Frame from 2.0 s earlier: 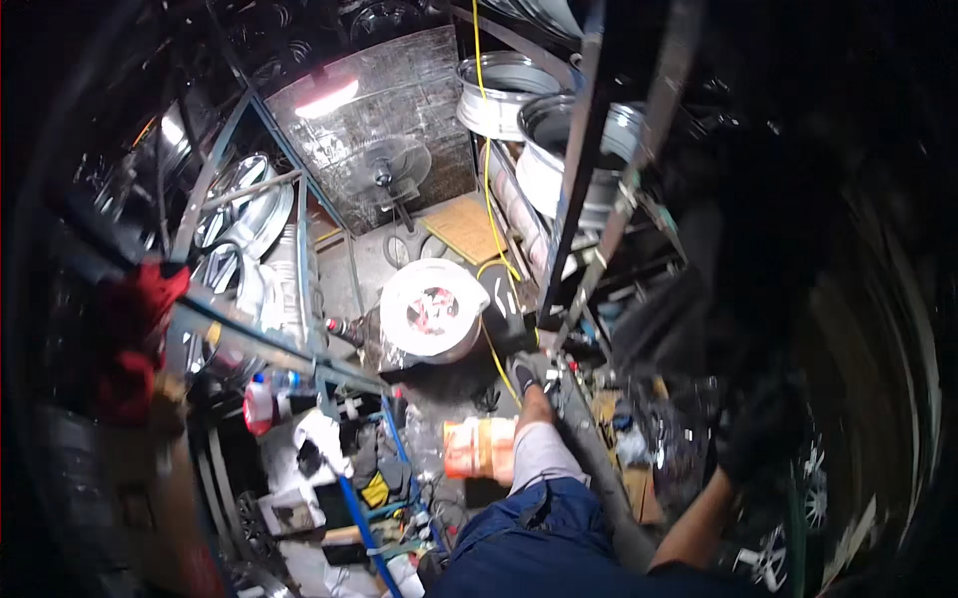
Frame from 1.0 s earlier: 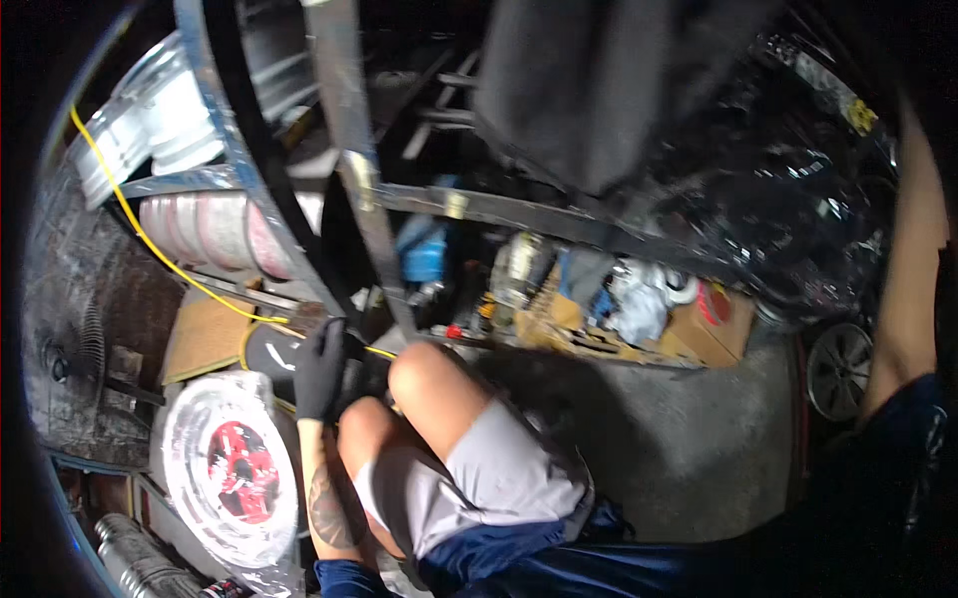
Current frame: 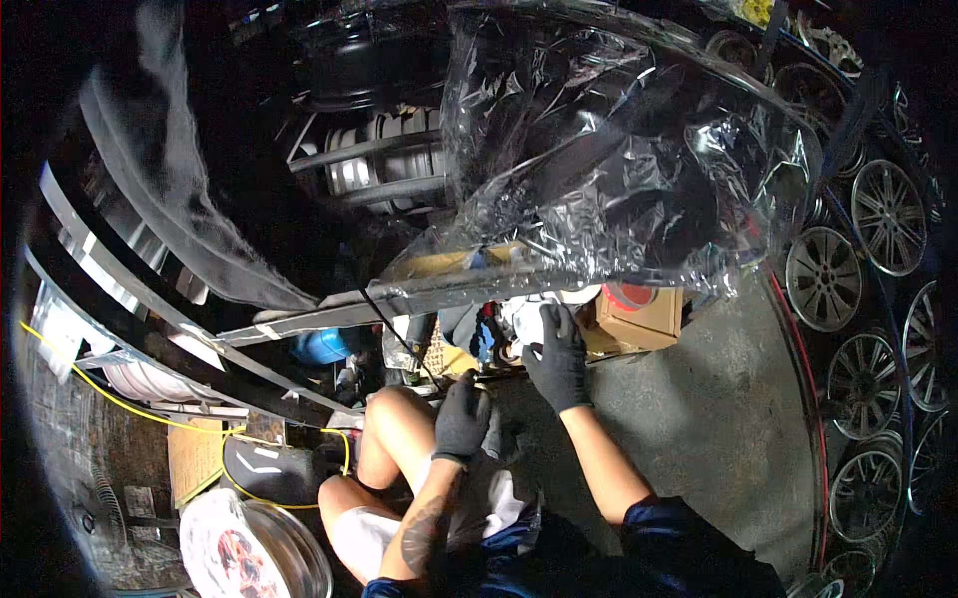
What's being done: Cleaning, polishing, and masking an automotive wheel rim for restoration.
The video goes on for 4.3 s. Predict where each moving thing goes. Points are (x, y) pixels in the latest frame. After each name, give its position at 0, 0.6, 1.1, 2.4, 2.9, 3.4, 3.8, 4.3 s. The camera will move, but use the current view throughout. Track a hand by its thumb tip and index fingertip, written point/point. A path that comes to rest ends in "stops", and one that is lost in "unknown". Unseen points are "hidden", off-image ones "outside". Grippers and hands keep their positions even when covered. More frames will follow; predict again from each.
small cardboard box with red tape roll: (639, 312) (641, 317) (653, 402) (596, 478) stops
white tape roll with white sheet: hidden hidden hidden hidden hidden (576, 289) (607, 297) (646, 388)
left hand: (483, 395)/(469, 373) (511, 409)/(502, 400) (506, 410)/(499, 396) (512, 417)/(504, 401) (506, 423)/(497, 405) (511, 423)/(501, 403) (504, 420)/(496, 408) (500, 422)/(495, 404)
right hand: (530, 342)/(546, 307) (676, 326)/(660, 325) (689, 439)/(680, 425) (590, 263)/(577, 264) (563, 247)/(548, 241) (574, 277)/(570, 272) (609, 296)/(606, 285) (661, 403)/(655, 393)

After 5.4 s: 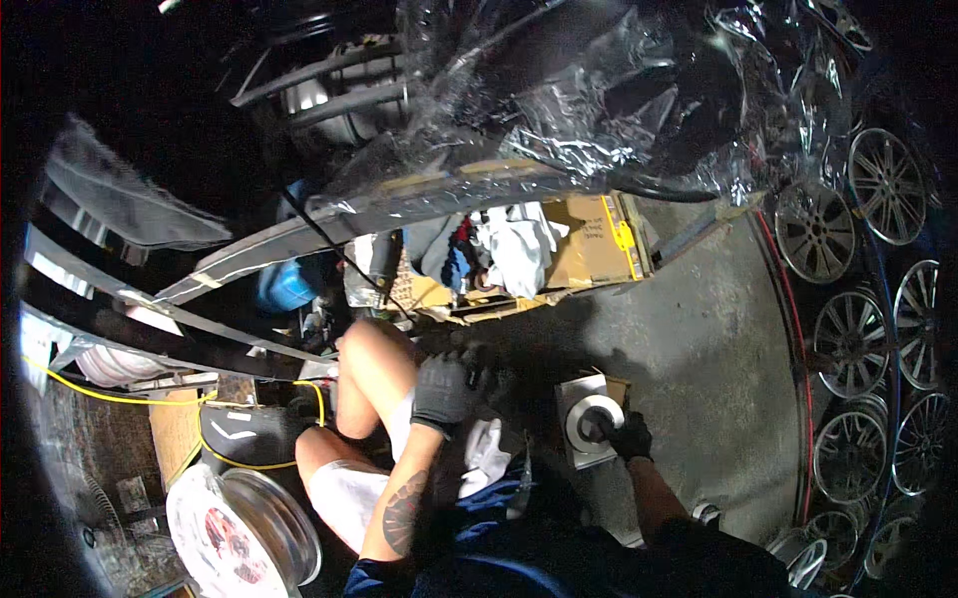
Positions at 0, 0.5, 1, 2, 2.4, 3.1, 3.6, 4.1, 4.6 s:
white rag: (518, 251) (504, 244) (597, 381) (614, 402) stops
red and black scissors: hidden hidden (494, 271) (520, 246) (554, 296) (580, 407) (585, 412) (591, 419) hidden
red and black air sander: hidden (472, 231) (472, 231) (472, 231) (472, 231) (484, 250) (526, 327) (431, 504) (443, 497)
black corded mini polisher: (383, 254) (383, 254) (383, 254) (383, 254) (383, 254) (383, 254) (383, 254) (371, 271) (371, 279)
left hand: (482, 371)/(475, 349) (471, 334)/(456, 311) (462, 318)/(432, 295) (465, 317)/(431, 281) (464, 315)/(439, 292) (486, 322)/(483, 307) (524, 384)/(520, 375) (379, 255)/(361, 239) (383, 316)/(369, 290)
right hand: (604, 421)/(624, 412) (498, 240)/(515, 209) (650, 405)/(625, 385) (491, 260)/(531, 241) (531, 312)/(546, 285) (588, 409)/(595, 382) (530, 332)/(523, 326) (423, 419)/(409, 398) (484, 458)/(471, 444)

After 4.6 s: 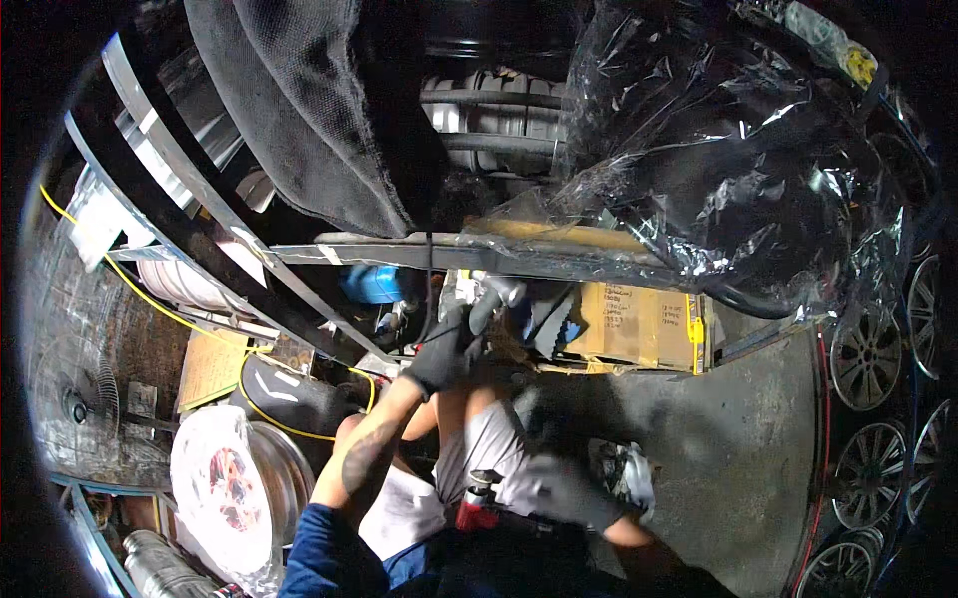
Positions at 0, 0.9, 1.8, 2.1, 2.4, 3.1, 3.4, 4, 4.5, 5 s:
black corded mini polisher: (486, 305) (485, 428) (494, 427) (485, 443) (499, 450) (505, 435) stops
blue and grey cloth: (551, 317) (609, 427) (611, 436) stops
large cardboard box with handwriting: (599, 321) (599, 321) (599, 321) (575, 316) (578, 316) (589, 306) (594, 312) (595, 304) (590, 309) (576, 316)
left hand: (478, 339)/(473, 312) (470, 467)/(474, 427) (472, 464)/(476, 426) (452, 465)/(466, 432) (452, 472)/(470, 443) (489, 329)/(495, 315) (484, 333)/(494, 299) (490, 327)/(501, 308) (496, 336)/(503, 320) (501, 363)/(508, 345)
right hand: (523, 490)/(516, 475) (638, 445)/(635, 426) (617, 350)/(600, 353) (619, 356)/(601, 350) (611, 365)/(605, 363) (642, 336)/(640, 333) (636, 347)/(633, 337) (530, 322)/(538, 301) (529, 320)/(533, 298) (528, 406)/(543, 383)

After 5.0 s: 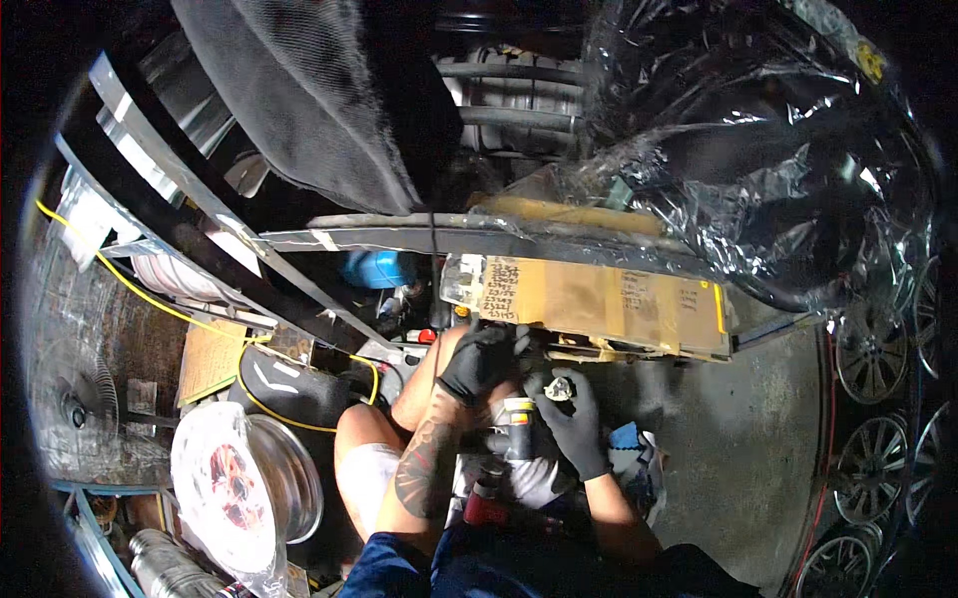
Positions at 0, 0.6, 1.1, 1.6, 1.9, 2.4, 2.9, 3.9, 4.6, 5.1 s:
red and black air sander: (486, 505) (486, 505) (486, 505) (486, 505) (486, 505) (486, 505) (494, 510) (581, 310) (523, 284) (539, 281)
black corded mini polisher: (516, 429) (516, 429) (516, 429) (516, 429) (510, 434) (503, 439) (499, 443) (519, 287) (486, 276) (505, 273)
small pale buffing pad: (560, 390) (553, 406) (553, 400) (533, 402) (492, 409) hidden hidden hidden hidden hidden
left hand: (510, 353)/(517, 334) (539, 363)/(536, 344) (523, 348)/(524, 341) (518, 372)/(523, 341) (475, 386)/(502, 383) (433, 446)/(440, 444) (452, 452)/(446, 434) (527, 299)/(512, 307) (499, 281)/(478, 264) (507, 298)/(503, 293)
right hand: (538, 399)/(554, 375) (548, 427)/(536, 400) (550, 411)/(541, 396) (537, 415)/(521, 394) (519, 425)/(514, 386) (600, 356)/(597, 346) (528, 517)/(539, 501) (572, 332)/(564, 338) (519, 270)/(535, 265) (675, 447)/(675, 440)

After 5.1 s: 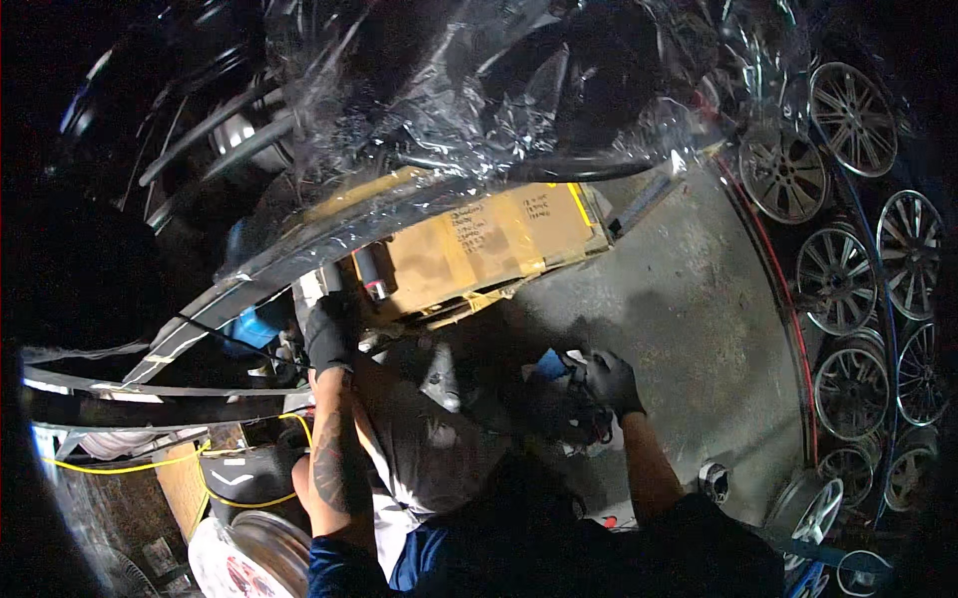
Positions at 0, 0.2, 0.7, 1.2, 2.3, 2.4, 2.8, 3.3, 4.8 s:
blue and grey cloth: (554, 374) (547, 378) (542, 376) (479, 346) (442, 353) (417, 362) (402, 415) (397, 410) (444, 484)
left hand: (349, 304)/(346, 300) (353, 303)/(346, 301) (362, 342)/(350, 325) (482, 432)/(467, 395) (372, 459)/(385, 443) (376, 458)/(386, 445) (372, 485)/(382, 476) (373, 433)/(362, 433) (466, 466)/(479, 473)
right hand: (599, 353)/(597, 345) (580, 403)/(586, 391) (550, 395)/(563, 367) (534, 337)/(521, 329) (500, 277)/(501, 268) (459, 331)/(450, 310) (436, 482)/(407, 472) (424, 482)/(405, 473) (455, 477)/(463, 441)

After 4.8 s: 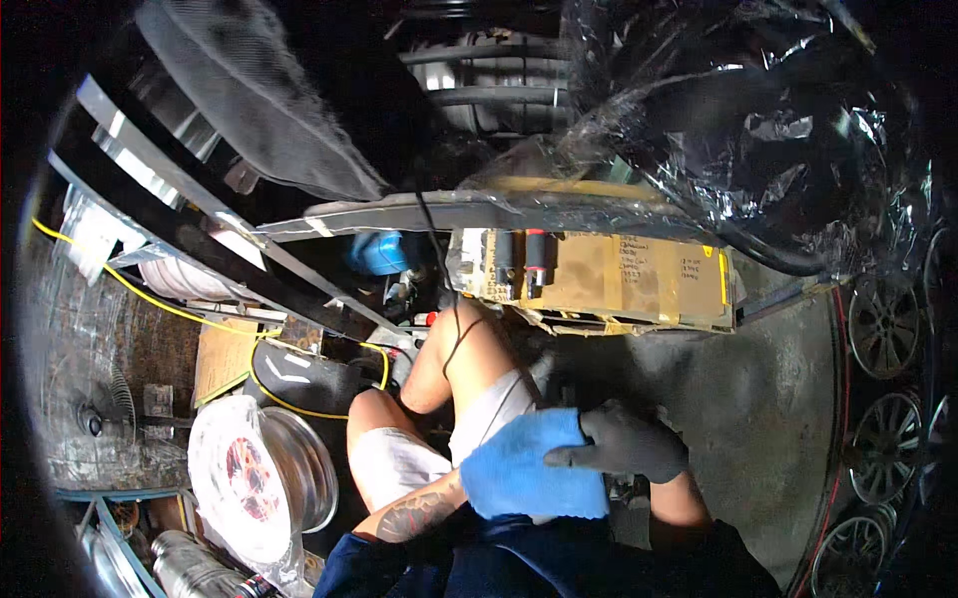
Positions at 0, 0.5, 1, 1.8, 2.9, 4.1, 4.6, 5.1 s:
red and black scissors: hidden hidden hidden hidden (643, 452) (606, 261) stops
blue and grey cloth: (534, 466) (549, 271) (489, 244) (536, 236) (546, 235) stops
small pale buffing pad: hidden hidden hidden (511, 459) (491, 454) (486, 449) (501, 443) (485, 445)
left hand: (548, 462)/(554, 474) (547, 461)/(559, 455) (536, 441)/(549, 440) (531, 431)/(548, 436) (508, 432)/(525, 439) (490, 422)/(514, 429) (507, 420)/(527, 426) (490, 418)/(510, 425)
right hand: (549, 464)/(565, 437) (586, 243)/(574, 234) (557, 178)/(544, 178) (575, 181)/(571, 182) (642, 463)/(658, 455) (662, 314)/(661, 307) (712, 246)/(718, 238) (726, 287)/(739, 274)

